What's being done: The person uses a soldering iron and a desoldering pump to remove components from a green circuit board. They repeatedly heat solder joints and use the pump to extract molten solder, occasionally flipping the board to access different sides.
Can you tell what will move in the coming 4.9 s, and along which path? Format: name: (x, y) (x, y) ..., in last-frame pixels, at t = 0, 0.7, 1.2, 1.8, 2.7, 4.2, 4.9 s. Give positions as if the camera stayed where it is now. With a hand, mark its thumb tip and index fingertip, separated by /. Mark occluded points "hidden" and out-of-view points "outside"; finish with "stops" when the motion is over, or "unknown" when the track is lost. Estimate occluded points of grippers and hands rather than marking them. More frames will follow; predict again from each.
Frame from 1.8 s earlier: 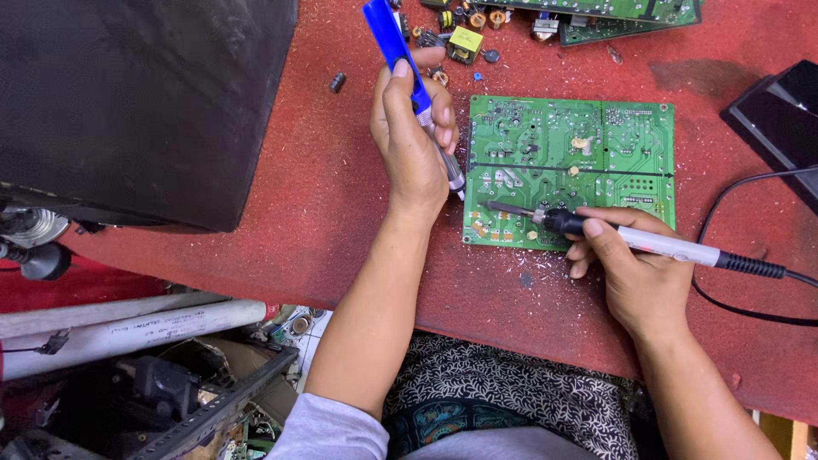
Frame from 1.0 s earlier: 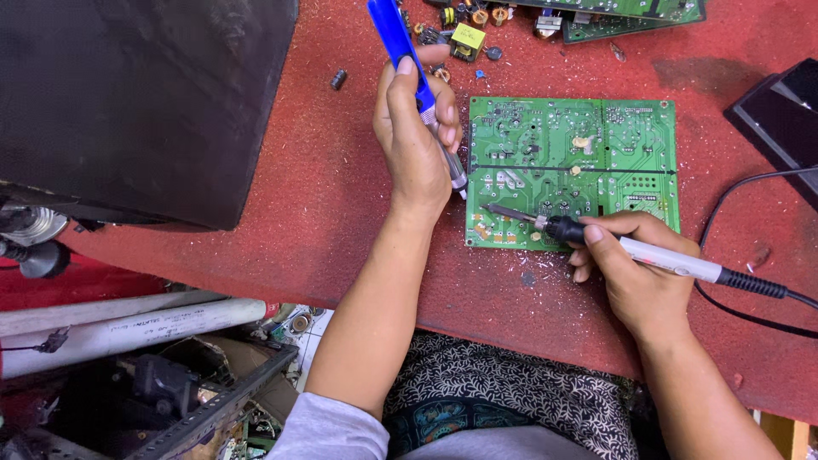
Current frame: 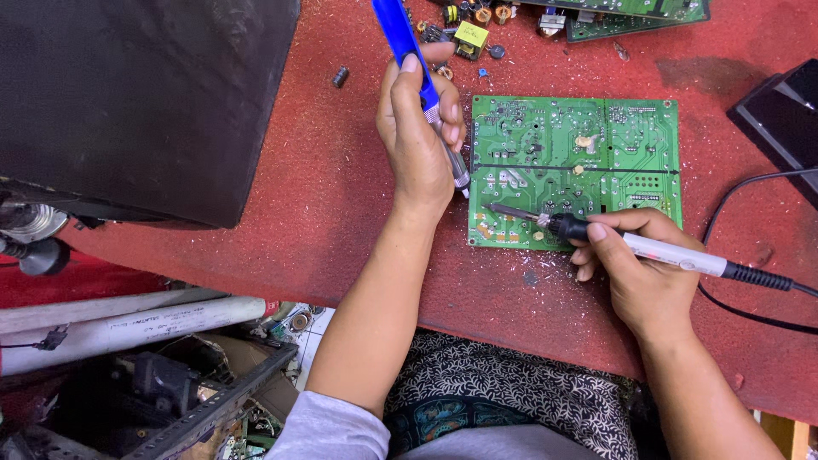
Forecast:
blue and silver desoldering pump: (427, 96) (426, 96) (423, 95) (425, 95) (420, 95) (477, 73) (475, 73)
white and black soldering iron: (629, 243) (629, 246) (629, 248) (631, 248) (666, 236) (656, 245) (649, 251)
left hand: (409, 63)/(449, 55) (408, 63)/(445, 55) (407, 61)/(444, 54) (408, 62)/(445, 54) (403, 61)/(440, 52) (458, 42)/(496, 33) (459, 42)/(493, 32)
right hand: (594, 225)/(595, 225) (593, 225)/(601, 231) (592, 225)/(599, 232) (595, 225)/(602, 231) (637, 212)/(640, 215) (626, 225)/(621, 208) (620, 229)/(616, 215)

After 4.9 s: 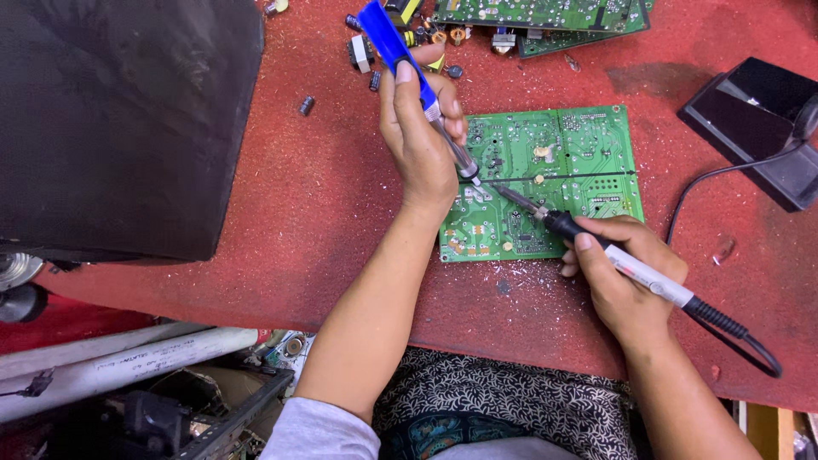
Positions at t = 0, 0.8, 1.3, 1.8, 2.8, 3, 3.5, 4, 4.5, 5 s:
white and black soldering iron: (611, 253) (616, 244) (626, 222) (623, 223) (630, 204) (630, 205) (634, 208) (633, 207) (628, 212) (613, 234)
right hand: (582, 234)/(578, 220) (581, 224)/(583, 215) (591, 205)/(590, 203) (584, 213)/(584, 203) (590, 193)/(588, 184) (602, 184)/(593, 187) (611, 185)/(597, 190) (607, 182)/(596, 191) (595, 189)/(595, 194) (573, 211)/(578, 205)

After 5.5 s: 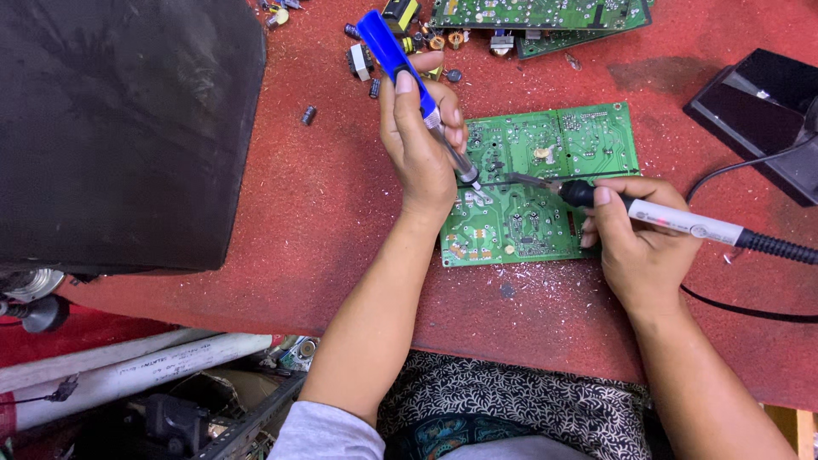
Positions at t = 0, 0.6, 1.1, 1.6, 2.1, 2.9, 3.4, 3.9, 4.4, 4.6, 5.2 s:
blue and silver desoldering pump: (424, 102) (426, 104) (425, 105) (425, 104) (423, 106) (426, 109) (450, 98) (461, 87) (365, 124) (351, 112) (415, 108)
white and black soldering iron: (636, 210) (633, 213) (629, 219) (626, 225) (616, 242) (619, 241) (660, 230) (674, 225) (636, 226) (633, 225) (628, 226)
left hand: (405, 80)/(437, 64) (403, 80)/(438, 64) (404, 81)/(437, 65) (404, 82)/(437, 66) (402, 83)/(432, 69) (402, 93)/(434, 69) (453, 100)/(468, 66) (485, 93)/(489, 67) (295, 88)/(376, 116) (309, 84)/(314, 42) (382, 85)/(415, 59)
right hand: (603, 187)/(605, 187) (600, 190)/(599, 193) (598, 194)/(595, 197) (595, 202)/(592, 204) (581, 219)/(589, 220) (585, 217)/(591, 218) (630, 193)/(634, 204) (648, 187)/(649, 193) (602, 198)/(606, 202) (600, 199)/(603, 203) (594, 200)/(595, 203)

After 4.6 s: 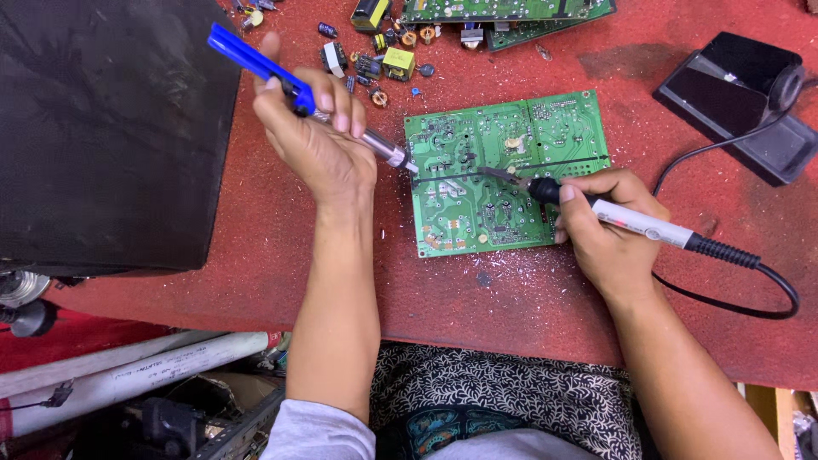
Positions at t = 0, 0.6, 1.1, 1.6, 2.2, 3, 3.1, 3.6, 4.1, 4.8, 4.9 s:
blue and silver desoldering pump: (316, 107) (379, 101) (392, 101) (398, 101) (503, 109) (305, 103) (319, 86) (395, 109) (373, 100) (382, 113) (378, 117)
white and black soldering iron: (599, 210) (594, 210) (589, 216) (585, 223) (666, 195) (675, 183) (697, 171) (681, 134) (744, 146) (755, 154) (752, 147)
green circuit board with yellow component side: (510, 174) (510, 174) (510, 174) (510, 174) (510, 174) (510, 174) (510, 174) (512, 173) (542, 122) (548, 114) (545, 114)
left hand: (271, 80)/(274, 40) (344, 79)/(375, 53) (360, 80)/(390, 56) (366, 81)/(396, 59) (519, 132)/(513, 83) (274, 77)/(261, 34) (297, 66)/(303, 35) (412, 114)/(396, 136) (416, 76)/(416, 52) (424, 80)/(421, 56) (420, 75)/(421, 62)
right hand: (567, 185)/(570, 189) (562, 187)/(563, 189) (555, 196)/(556, 194) (547, 204)/(551, 206) (642, 155)/(645, 162) (654, 148)/(654, 161) (681, 134)/(679, 139) (668, 98)/(650, 98) (738, 115)/(719, 114) (761, 132)/(745, 136) (759, 131)/(745, 141)

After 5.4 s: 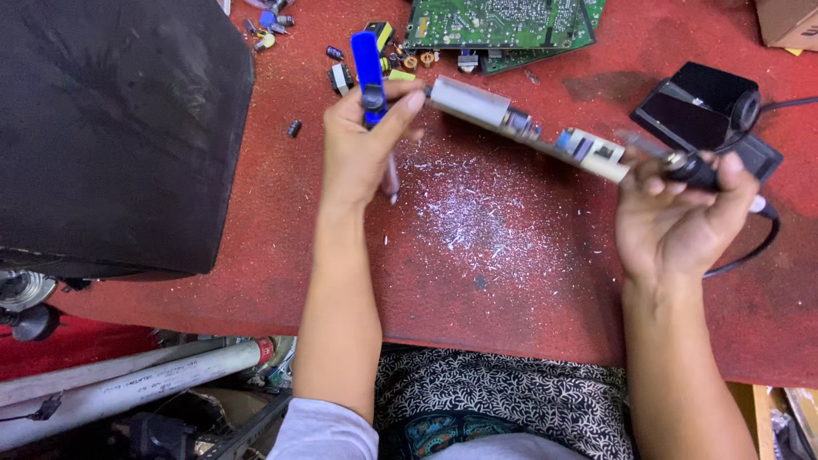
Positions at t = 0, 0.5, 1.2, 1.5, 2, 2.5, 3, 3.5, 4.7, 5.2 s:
blue and silver desoldering pump: (376, 120) (358, 135) (354, 134) (354, 136) (354, 137) (358, 138) (363, 138) (371, 128) (375, 123) (376, 122)
white and black soldering iron: (716, 180) (662, 193) (599, 224) (551, 214) (566, 211) (540, 228) (581, 202) (651, 118) (657, 90) (648, 96)
green circuit board with yellow component side: (524, 132) (490, 162) (488, 166) (487, 162) (490, 168) (493, 161) (494, 154) (507, 127) stops
left hand: (420, 103)/(417, 85) (391, 116)/(386, 107) (391, 106)/(379, 109) (390, 107)/(379, 113) (388, 110)/(379, 119) (392, 112)/(383, 120) (408, 112)/(398, 114) (410, 95)/(411, 87) (417, 88)/(414, 79) (418, 87)/(414, 75)
right hand: (726, 160)/(696, 195) (670, 172)/(638, 176) (572, 207)/(592, 184) (492, 261)/(538, 187) (505, 247)/(563, 181) (496, 255)/(520, 202) (531, 217)/(564, 176) (594, 136)/(617, 84) (601, 125)/(631, 60) (603, 123)/(618, 67)

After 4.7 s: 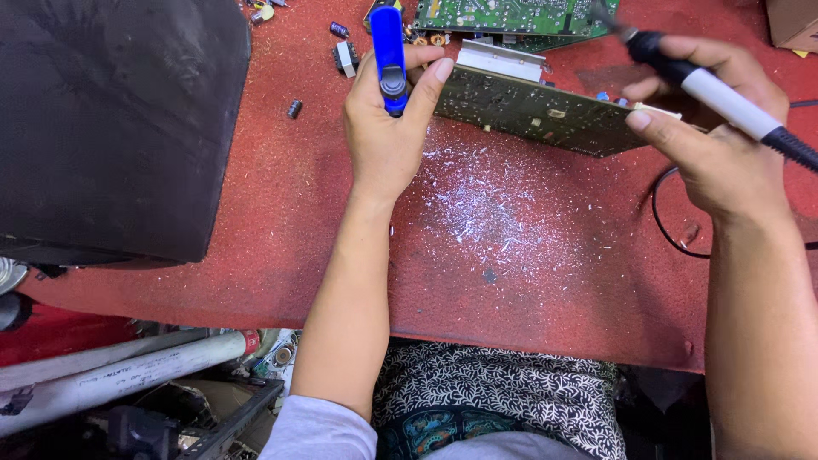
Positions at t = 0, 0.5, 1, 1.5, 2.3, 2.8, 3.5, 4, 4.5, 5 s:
blue and silver desoldering pump: (394, 102) (395, 102) (394, 101) (394, 101) (393, 99) (394, 95) (394, 95) (383, 101) (396, 106) (403, 78)
white and black soldering iron: (693, 80) (683, 87) (681, 80) (680, 82) (662, 88) (658, 83) (663, 85) (619, 101) (737, 106) (651, 158)
green circuit board with yellow component side: (537, 109) (537, 108) (537, 108) (537, 109) (534, 144) (534, 142) (534, 141) (506, 180) (490, 183) (486, 183)
left hand: (443, 66)/(438, 57) (443, 65)/(438, 52) (443, 65)/(438, 52) (442, 65)/(440, 52) (440, 62)/(433, 57) (440, 57)/(434, 53) (441, 57)/(435, 53) (423, 87)/(412, 93) (413, 104)/(394, 106) (437, 20)/(435, 32)
right hand: (630, 116)/(666, 48) (633, 114)/(651, 55) (634, 112)/(649, 52) (633, 113)/(648, 56) (633, 94)/(630, 67) (629, 89)/(625, 63) (633, 89)/(634, 64) (581, 107)/(591, 83) (755, 80)/(706, 75) (659, 135)/(619, 137)

